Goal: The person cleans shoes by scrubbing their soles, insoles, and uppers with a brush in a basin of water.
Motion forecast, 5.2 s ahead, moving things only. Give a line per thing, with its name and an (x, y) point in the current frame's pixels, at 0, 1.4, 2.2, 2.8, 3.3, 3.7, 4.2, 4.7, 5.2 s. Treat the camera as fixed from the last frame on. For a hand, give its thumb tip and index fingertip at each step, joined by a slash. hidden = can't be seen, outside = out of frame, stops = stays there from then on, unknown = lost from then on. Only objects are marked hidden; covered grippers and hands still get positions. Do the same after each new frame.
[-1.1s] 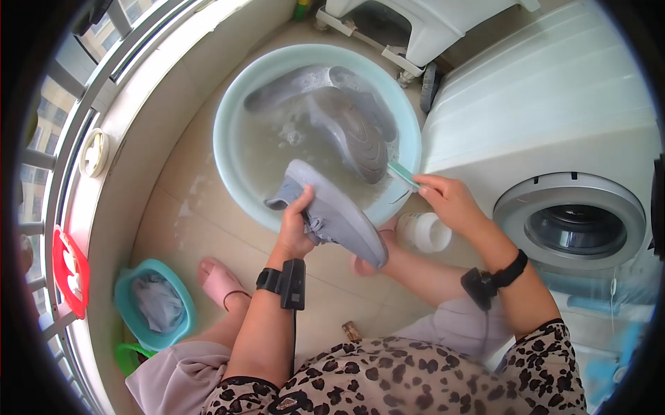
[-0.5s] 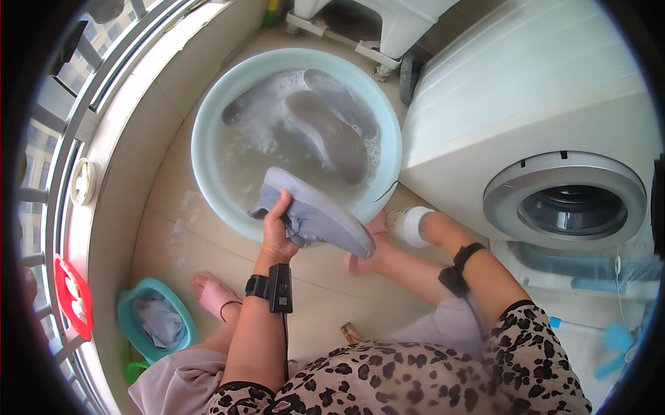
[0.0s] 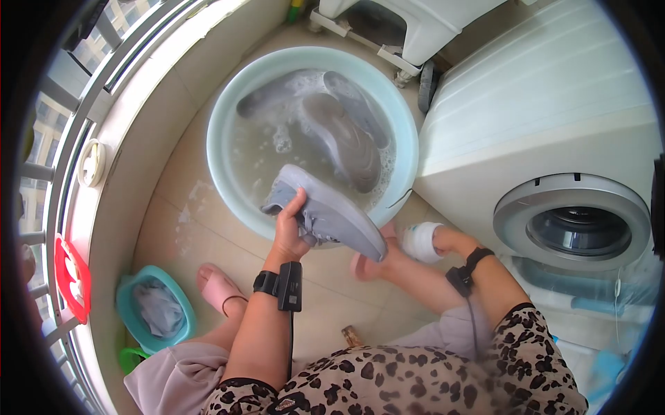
gray lace-up sneaker: (326, 214) (327, 212) (323, 215) (339, 225) (322, 182) (313, 187) (316, 180) (298, 192) (295, 175)
mint green scrub brush: hidden (345, 190) (308, 187) (307, 189) (289, 196) (339, 195) (300, 176) (281, 139) (294, 110)
left hand: (300, 188)/(315, 186) (305, 186)/(320, 188) (283, 184)/(315, 186) (294, 188)/(319, 190) (340, 232)/(345, 218) (304, 188)/(311, 171) (318, 182)/(323, 178) (351, 185)/(342, 167) (336, 167)/(325, 151)
right hand: (422, 246)/(422, 252) (374, 208)/(362, 194) (336, 200)/(325, 191) (329, 203)/(324, 195) (318, 210)/(304, 197) (372, 226)/(360, 205) (349, 212)/(321, 192) (326, 167)/(304, 146) (321, 141)/(318, 105)

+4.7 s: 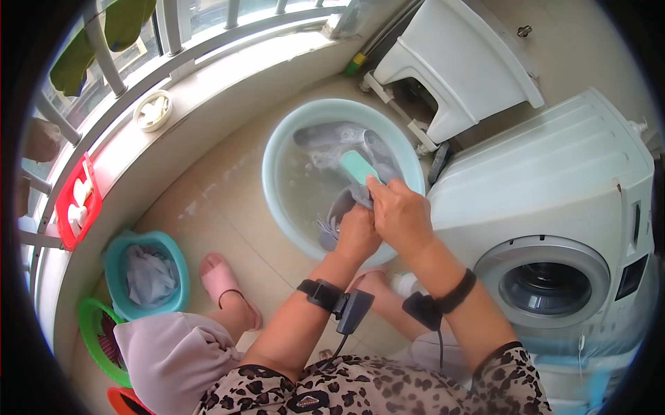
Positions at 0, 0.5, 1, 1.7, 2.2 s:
gray lace-up sneaker: (345, 211) (344, 198) (335, 186) (326, 202) (339, 214)
mint green scrub brush: (359, 168) (368, 153) (351, 152) (341, 193) (328, 181)
left hand: (386, 215)/(381, 202) (376, 202)/(370, 188) (355, 212)/(353, 190) (306, 175)/(303, 170) (314, 203)/(314, 208)
right hand: (382, 195)/(373, 178) (379, 179)/(384, 155) (351, 180)/(355, 182) (351, 216)/(345, 204) (335, 198)/(332, 187)

